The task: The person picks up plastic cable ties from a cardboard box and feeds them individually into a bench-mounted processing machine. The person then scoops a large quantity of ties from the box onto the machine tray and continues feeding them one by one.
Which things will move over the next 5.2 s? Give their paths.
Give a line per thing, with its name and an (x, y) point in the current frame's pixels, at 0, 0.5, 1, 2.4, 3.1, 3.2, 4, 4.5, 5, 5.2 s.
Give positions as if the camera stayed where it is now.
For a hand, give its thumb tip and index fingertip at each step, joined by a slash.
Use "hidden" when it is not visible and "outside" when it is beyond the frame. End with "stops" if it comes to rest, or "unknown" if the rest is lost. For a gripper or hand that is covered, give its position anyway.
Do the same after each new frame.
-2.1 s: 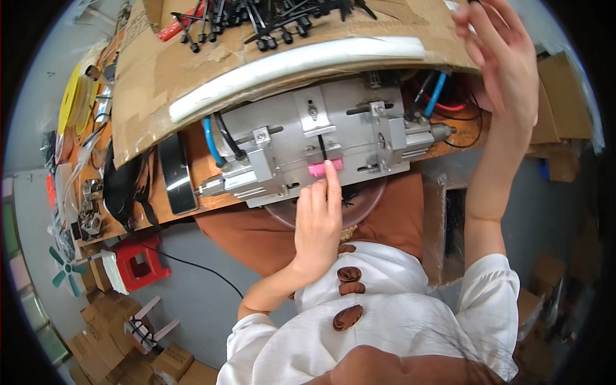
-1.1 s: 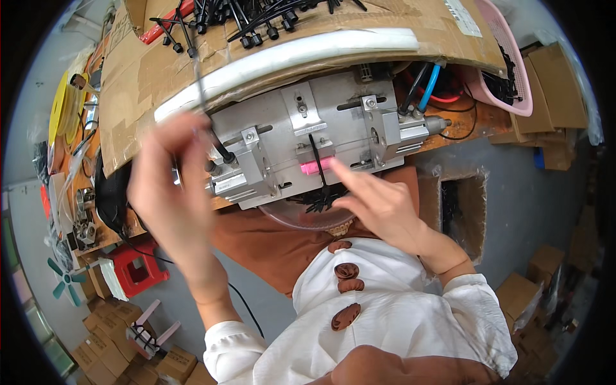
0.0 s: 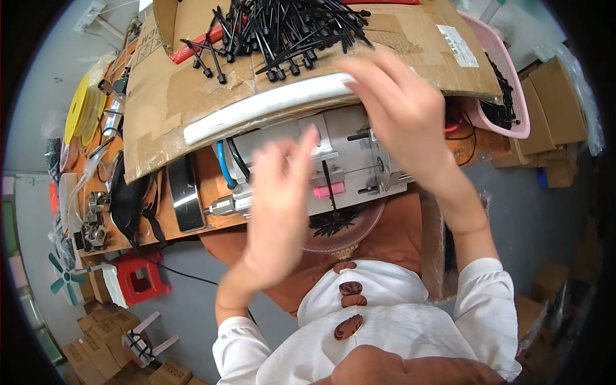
black cable tie: hidden hidden (223, 25) (325, 187) hidden hidden hidden hidden hidden hidden
black cable tie: hidden hidden (354, 14) (373, 178) (328, 199) hidden hidden hidden hidden hidden
black cable tie: hidden hidden (212, 68) (212, 68) (288, 170) (319, 177) hidden hidden hidden hidden
black cable tie: hidden hidden hidden (212, 65) (212, 65) (212, 65) (214, 71) (263, 147) (325, 175) (324, 190)
left hand: (302, 176)/(311, 130) (257, 79)/(262, 65) (203, 54)/(222, 18) (314, 213)/(315, 170) (304, 230)/(300, 193) (329, 230)/(327, 193) (223, 78)/(217, 66) (281, 218)/(289, 184) (330, 225)/(329, 187) (307, 205)/(311, 164)
right hand: (358, 79)/(342, 61) (341, 15)/(335, 14) (363, 24)/(359, 13) (368, 211)/(372, 171) (303, 114)/(289, 83) (263, 46)/(275, 40) (338, 229)/(333, 199) (355, 95)/(339, 68) (395, 20)/(384, 6) (373, 201)/(366, 179)

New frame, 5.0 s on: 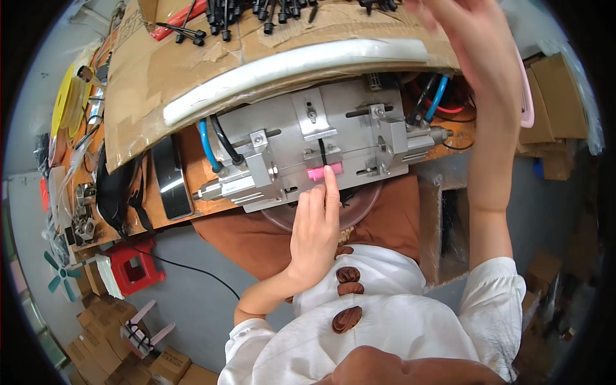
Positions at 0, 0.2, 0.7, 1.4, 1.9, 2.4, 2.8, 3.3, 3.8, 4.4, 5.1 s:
black cable tie: (322, 154) (322, 171) hidden hidden hidden hidden hidden hidden hidden hidden hidden
black cable tie: hidden (388, 113) (322, 161) (331, 167) hidden hidden hidden hidden hidden hidden hidden
black cable tie: hidden hidden (231, 22) (239, 94) (322, 155) hidden hidden hidden hidden hidden hidden
black cable tie: hidden hidden hidden hidden (489, 25) (320, 165) (324, 169) hidden hidden hidden hidden
black cable tie: hidden hidden hidden hidden hidden (259, 16) (255, 42) (313, 160) (317, 157) hidden hidden
black cable tie: hidden hidden hidden hidden hidden hidden hidden hidden (431, 69) (321, 161) hidden
black cable tie: hidden hidden hidden hidden hidden hidden hidden hidden hidden (256, 17) (320, 153)
left hand: (326, 208)/(326, 167) (303, 187)/(308, 142) (222, 44)/(221, 29) (258, 156)/(234, 91) (333, 201)/(330, 167) (256, 25)/(262, 6) (231, 85)/(236, 65) (316, 216)/(317, 177) (320, 214)/(323, 168) (248, 28)/(259, 11) (322, 213)/(326, 167)
right hand: outside (377, 185)/(371, 160) (338, 206)/(323, 173) outside (496, 38)/(476, 11) (340, 210)/(325, 178) (354, 195)/(337, 168) outside (412, 133)/(420, 104) (346, 211)/(324, 175) outside

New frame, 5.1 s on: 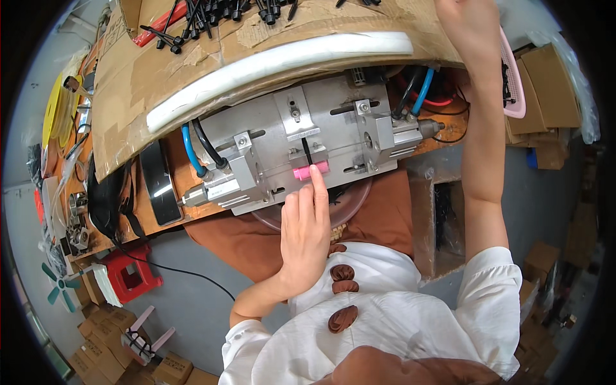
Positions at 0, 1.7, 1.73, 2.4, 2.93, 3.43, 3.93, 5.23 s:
black cable tie: hidden (453, 27) (438, 34) (309, 160) hidden hidden hidden hidden
black cable tie: hidden hidden hidden (244, 31) (306, 152) hidden hidden hidden
black cable tie: hidden (358, 29) (358, 29) (358, 29) (335, 113) (321, 164) (314, 182) hidden
black cable tie: hidden hidden hidden hidden hidden (268, 14) (246, 116) hidden
left hand: (312, 214)/(314, 168) (315, 213)/(316, 168) (314, 212)/(316, 168) (227, 63)/(253, 8) (317, 204)/(314, 167) (267, 22)/(270, 2) (261, 181)/(258, 141) (222, 60)/(227, 47)
right hand: outside (462, 78)/(455, 53) (442, 99)/(440, 69) (329, 207)/(315, 177) (403, 12)/(397, 7) (334, 211)/(325, 187) (337, 208)/(335, 164) outside

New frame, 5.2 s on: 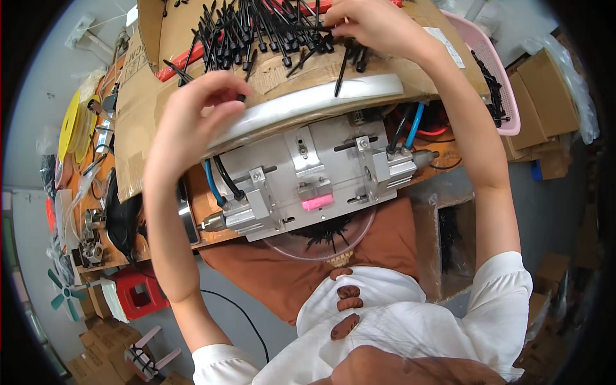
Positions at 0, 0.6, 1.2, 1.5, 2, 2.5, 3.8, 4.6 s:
black cable tie: (247, 75) (313, 182) (324, 209) hidden hidden hidden hidden hidden
black cable tie: (316, 28) (424, 43) (334, 191) (319, 185) (318, 200) (318, 200) hidden hidden
black cable tie: hidden hidden hidden (249, 53) (242, 78) (215, 98) hidden hidden
black cable tie: hidden hidden hidden hidden hidden (338, 39) (315, 193) (317, 203)
black cable tie: hidden hidden hidden hidden hidden hidden (190, 77) (263, 167)
left hand: (237, 100)/(241, 89) (318, 237)/(317, 197) (266, 132)/(273, 96) (241, 61)/(248, 48) (226, 113)/(233, 98) (215, 150)/(215, 132) (192, 81)/(186, 68) (286, 218)/(269, 170)
right hand: (340, 28)/(331, 23) (437, 56)/(418, 37) (350, 231)/(341, 199) (334, 232)/(321, 199) (436, 143)/(438, 133) (357, 18)/(347, 20) (335, 235)/(324, 208) (330, 16)/(323, 13)

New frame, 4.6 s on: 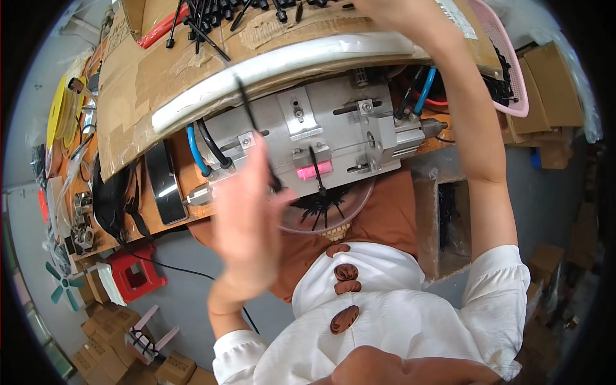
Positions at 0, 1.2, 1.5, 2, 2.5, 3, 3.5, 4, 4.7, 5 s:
black cable tie: hidden (225, 18) (231, 76) (314, 154) (319, 175) hidden hidden hidden hidden hidden
black cable tie: hidden hidden hidden hidden (330, 157) (318, 154) (318, 165) hidden hidden hidden
black cable tie: hidden hidden hidden hidden hidden hidden (232, 12) (182, 105) (308, 155) hidden
black cable tie: hidden hidden hidden hidden (408, 17) (408, 17) (380, 19) (391, 37) (413, 81) (318, 159)
black cable tie: hidden hidden hidden hidden hidden hidden hidden (322, 1) (322, 1) (319, 16)
left hand: (281, 188)/(262, 132) (188, 34)/(195, 22) (199, 137)/(214, 106) (325, 202)/(315, 170) (318, 214)/(302, 176) (290, 102)/(285, 50) (235, 43)/(243, 34) (228, 164)/(223, 147) (324, 201)/(317, 164) (286, 19)/(295, 5)
right hand: outside (321, 206)/(316, 171) (350, 125)/(335, 97) outside (347, 204)/(338, 172) (345, 202)/(327, 166) (387, 19)/(367, 4) outside (395, 155)/(401, 110) (332, 209)/(322, 173)

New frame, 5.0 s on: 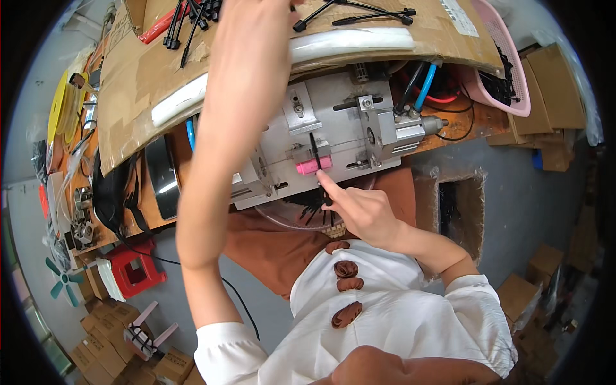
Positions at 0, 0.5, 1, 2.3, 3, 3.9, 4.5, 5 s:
black cable tie: (318, 12) (283, 39) (310, 151) hidden hidden hidden hidden hidden
black cable tie: hidden hidden hidden (270, 6) (313, 148) hidden hidden hidden
black cable tie: hidden hidden (351, 2) (352, 2) (468, 14) (316, 150) hidden hidden
black cable tie: hidden hidden hidden hidden hidden hidden (240, 35) (285, 139)
left hand: (284, 15)/(293, 1) (244, 81)/(259, 54) (327, 200)/(318, 168) (247, 38)/(256, 12) (321, 202)/(321, 164) (279, 150)/(272, 95) (227, 84)/(236, 65) (288, 201)/(290, 157)
right hand: (330, 207)/(321, 171) (399, 97)/(384, 74) outside outside (486, 46)/(472, 27) (335, 192)/(323, 153) (311, 6)/(326, 1) outside

